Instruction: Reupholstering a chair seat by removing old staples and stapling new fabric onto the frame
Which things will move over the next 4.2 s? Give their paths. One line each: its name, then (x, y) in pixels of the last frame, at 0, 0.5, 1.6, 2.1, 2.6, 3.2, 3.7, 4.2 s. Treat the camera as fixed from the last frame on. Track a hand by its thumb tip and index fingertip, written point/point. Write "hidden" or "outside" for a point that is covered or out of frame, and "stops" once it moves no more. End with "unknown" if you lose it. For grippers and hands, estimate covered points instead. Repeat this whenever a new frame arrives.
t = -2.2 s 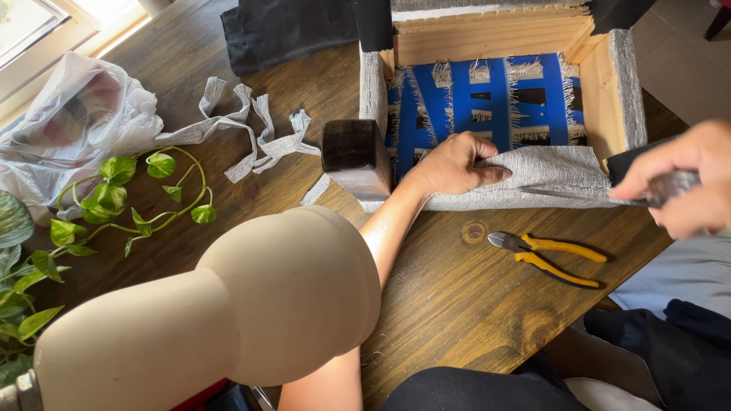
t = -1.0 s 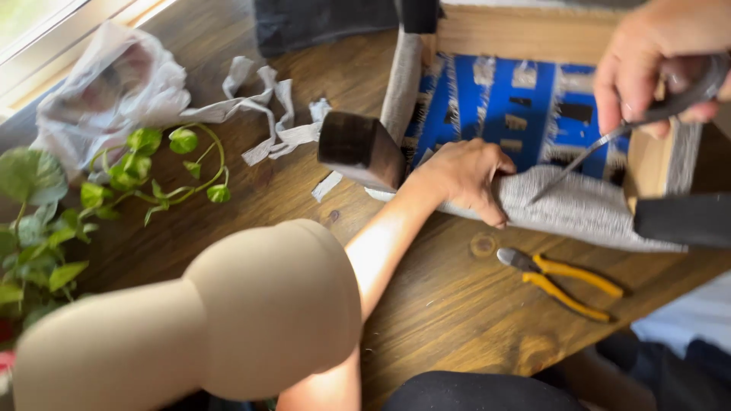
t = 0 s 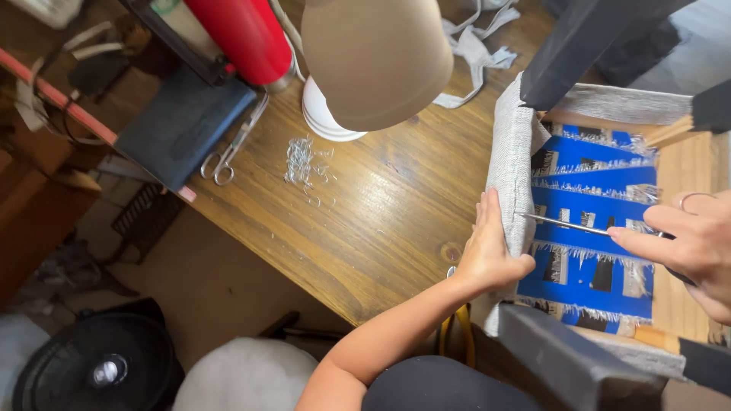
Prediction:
upholstered wooden chair with blue webbing: (605, 217) (594, 207) (605, 220) (602, 218) (595, 216) (597, 211) stops
screwdriver with dark handle: (623, 236) (584, 246) (621, 238) (612, 238) (597, 225) (590, 257) (597, 251) (585, 248)
left hand: (528, 261)/(489, 192) (515, 259)/(482, 195) (529, 256)/(501, 194) (526, 258)/(497, 192) (518, 253)/(492, 191) (517, 255)/(493, 191) (528, 250)/(508, 180) (526, 255)/(500, 192)
right hand: (673, 270)/(620, 229) (637, 270)/(589, 242) (676, 247)/(622, 222) (658, 257)/(615, 223) (621, 235)/(607, 213) (634, 279)/(593, 251) (640, 264)/(602, 239) (621, 256)/(588, 223)

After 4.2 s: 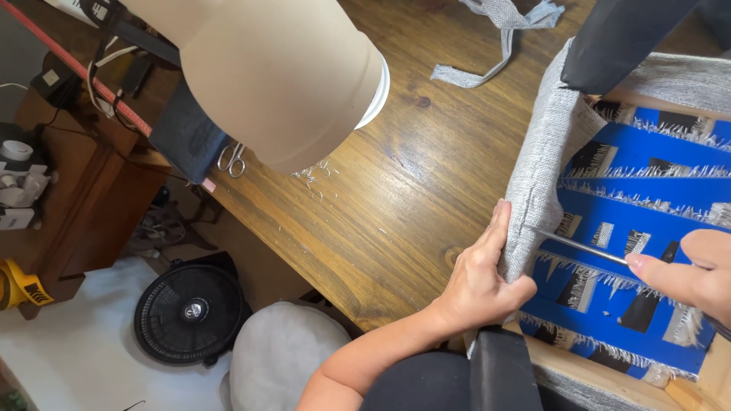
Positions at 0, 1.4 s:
screwdriver with dark handle: (628, 263) (604, 277)
right hand: (678, 277)/(635, 234) (641, 299)/(604, 268)

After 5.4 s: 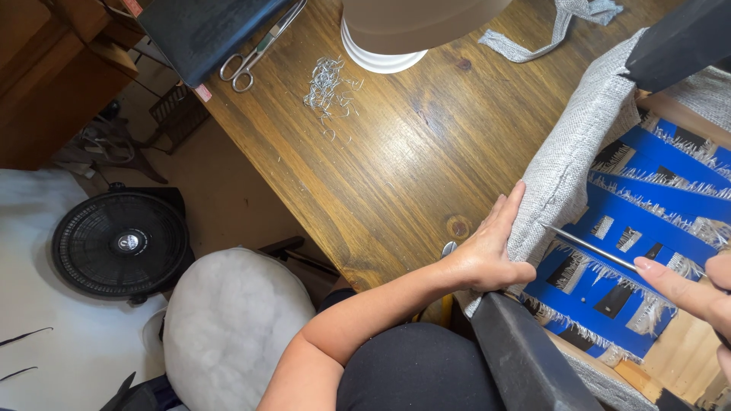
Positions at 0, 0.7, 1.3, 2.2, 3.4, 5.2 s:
screwdriver with dark handle: (640, 269) (595, 292) (619, 287) (585, 289) (603, 288) hidden
left hand: (527, 273)/(520, 183) (515, 269)/(516, 185) (524, 275)/(523, 186) (517, 272)/(518, 189) (523, 274)/(540, 183) (517, 338)/(526, 282)
right hand: (721, 310)/(637, 254) (632, 353)/(601, 286) (683, 343)/(625, 285) (614, 355)/(593, 286) (657, 346)/(608, 282) unknown

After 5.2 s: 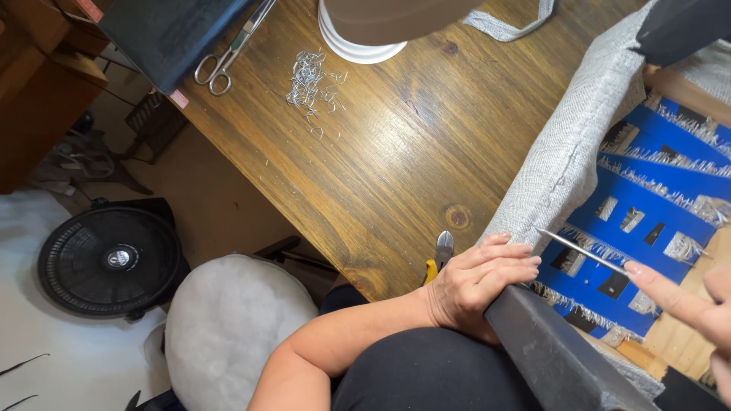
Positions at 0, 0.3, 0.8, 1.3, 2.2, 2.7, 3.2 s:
upholstered wooden chair with blue webbing: (640, 211) (624, 207) (634, 208) (651, 211) (642, 207) stops
screwdriver with dark handle: hidden (602, 270) (583, 287) (588, 277) (608, 273) (621, 279) (607, 273)
left hand: (529, 330)/(533, 273) (502, 316)/(511, 267) (499, 299)/(511, 273) (503, 291)/(520, 276) (509, 310)/(523, 275) (513, 306)/(525, 274) (510, 294)/(523, 274)

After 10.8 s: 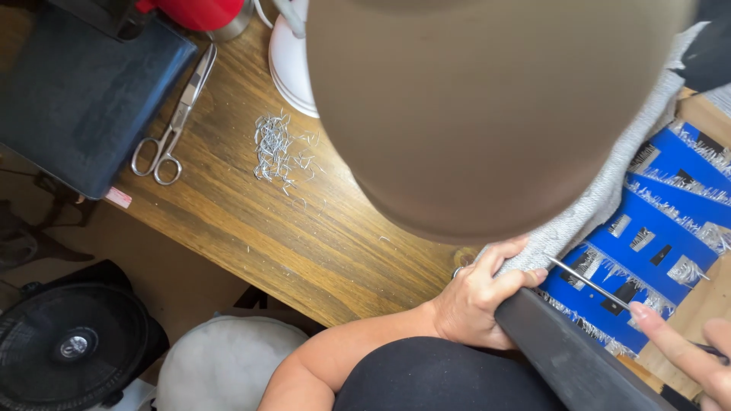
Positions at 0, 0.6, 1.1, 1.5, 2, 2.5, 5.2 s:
upholstered wooden chair with blue webbing: (651, 228) (708, 242) (719, 248) outside (726, 253) (714, 249) (713, 255)
screwdriver with dark handle: (634, 309) (573, 299) (609, 311) (600, 300) (606, 300) (560, 309) hidden
left hand: (536, 332)/(541, 275) (542, 297)/(547, 281) (576, 347)/(568, 279) (588, 349)/(577, 287) (583, 351)/(570, 286) (571, 346)/(565, 284) (584, 344)/(575, 290)
right hand: (661, 377)/(680, 402) (608, 343)/(579, 296) (651, 343)/(615, 304) (639, 339)/(608, 292) (611, 313)/(650, 350) (588, 356)/(568, 307) unknown

